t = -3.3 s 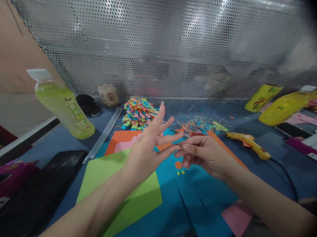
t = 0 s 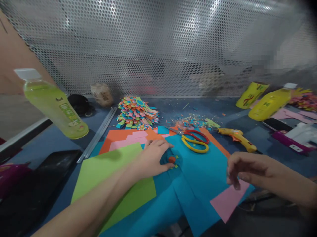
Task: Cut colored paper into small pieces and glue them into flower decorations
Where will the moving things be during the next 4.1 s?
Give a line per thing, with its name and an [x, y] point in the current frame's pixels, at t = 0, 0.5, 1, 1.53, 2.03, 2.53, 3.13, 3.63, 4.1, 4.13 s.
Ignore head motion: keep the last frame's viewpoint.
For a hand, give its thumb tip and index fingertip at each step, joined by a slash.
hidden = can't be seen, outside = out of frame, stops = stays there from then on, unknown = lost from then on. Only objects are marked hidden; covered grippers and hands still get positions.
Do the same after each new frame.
blue paper flower with orange center: [172, 160] [171, 158] [170, 160] [168, 162] [168, 162] [168, 161] [166, 149] [170, 151] [174, 151] [173, 151]
left hand: [173, 165]/[173, 149] [173, 165]/[173, 153] [172, 164]/[176, 150] [178, 158]/[180, 160] [173, 150]/[166, 156] unknown

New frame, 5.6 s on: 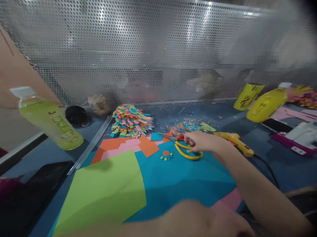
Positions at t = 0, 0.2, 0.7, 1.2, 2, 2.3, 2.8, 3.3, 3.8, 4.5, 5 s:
red and yellow scissors: [184, 144] [184, 144] [185, 136] [178, 146] [177, 150] stops
yellow hot glue gun: [235, 140] [235, 140] [235, 140] [235, 140] [232, 129] [231, 125] [186, 123] [178, 132] stops
small green paper strip: hidden hidden [198, 153] [195, 177] [198, 202] [184, 198] [150, 151] [149, 150] stops
right hand: [186, 146]/[185, 142] [186, 147]/[185, 142] [190, 138]/[189, 132] [183, 148]/[183, 142] unknown

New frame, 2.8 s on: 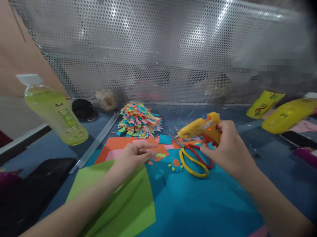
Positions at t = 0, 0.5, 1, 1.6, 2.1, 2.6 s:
yellow hot glue gun: [203, 128] [192, 137] [192, 137] [192, 137] [192, 137] [190, 139]
right hand: [203, 142]/[214, 132] [200, 150]/[205, 142] [200, 151]/[205, 143] [202, 150]/[206, 145] [200, 149]/[205, 143] [198, 151]/[202, 146]

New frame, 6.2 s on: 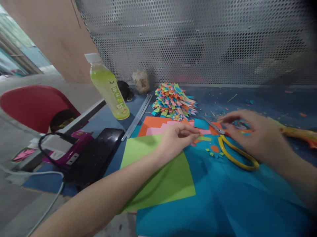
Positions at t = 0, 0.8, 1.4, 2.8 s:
small green paper strip: [205, 139] [202, 132] [201, 132] [199, 132]
left hand: [201, 134]/[199, 134] [199, 129]/[195, 128] stops
right hand: [215, 131]/[213, 124] [215, 149]/[203, 132] [223, 143]/[210, 131] [219, 151]/[205, 140]

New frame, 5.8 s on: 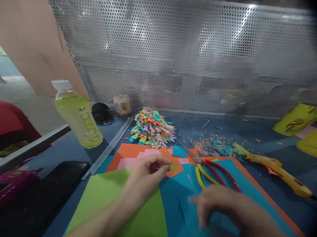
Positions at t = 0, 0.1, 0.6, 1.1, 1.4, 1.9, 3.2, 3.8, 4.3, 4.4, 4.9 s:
blue paper flower with orange center: hidden [201, 181] [196, 175] [196, 177] [195, 178] [194, 178] [196, 203] [196, 203] [196, 203] [196, 203] [191, 191]
small green paper strip: [174, 167] [174, 165] [181, 171] [182, 175] [182, 175] [182, 176] [184, 201] [183, 200] [183, 200] [183, 200] [177, 188]
left hand: [170, 167]/[171, 166] [170, 166]/[171, 166] [175, 170]/[176, 170] [177, 173]/[177, 172] [178, 175]/[178, 173] [180, 175]/[180, 173] [184, 213]/[191, 185] [184, 212]/[191, 185] [184, 215]/[192, 186] [183, 215]/[192, 185] [174, 168]/[181, 167]
right hand: [206, 209]/[195, 197] [201, 188]/[197, 179] [192, 179]/[196, 176] [191, 181]/[194, 179] [191, 184]/[195, 181] [190, 185]/[192, 178] [209, 232]/[192, 225] [211, 232]/[195, 227] [211, 234]/[195, 228] [210, 234]/[195, 227] [195, 191]/[197, 193]

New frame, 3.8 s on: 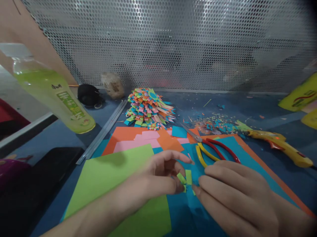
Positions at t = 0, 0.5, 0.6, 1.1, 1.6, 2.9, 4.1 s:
blue paper flower with orange center: [195, 181] [195, 181] [195, 181] [189, 169] [191, 158] [191, 158] [193, 168]
small green paper strip: [181, 179] [181, 179] [181, 179] [174, 168] [177, 150] [178, 153] [181, 164]
left hand: [182, 190]/[189, 163] [182, 192]/[190, 164] [182, 193]/[190, 164] [170, 147]/[178, 146] [180, 151]/[175, 137] [176, 149]/[171, 140] [185, 170]/[181, 153]
right hand: [211, 209]/[194, 203] [211, 211]/[193, 204] [210, 211]/[193, 203] [194, 169]/[196, 171] [185, 169]/[193, 163] [185, 168]/[193, 164] [205, 180]/[194, 178]

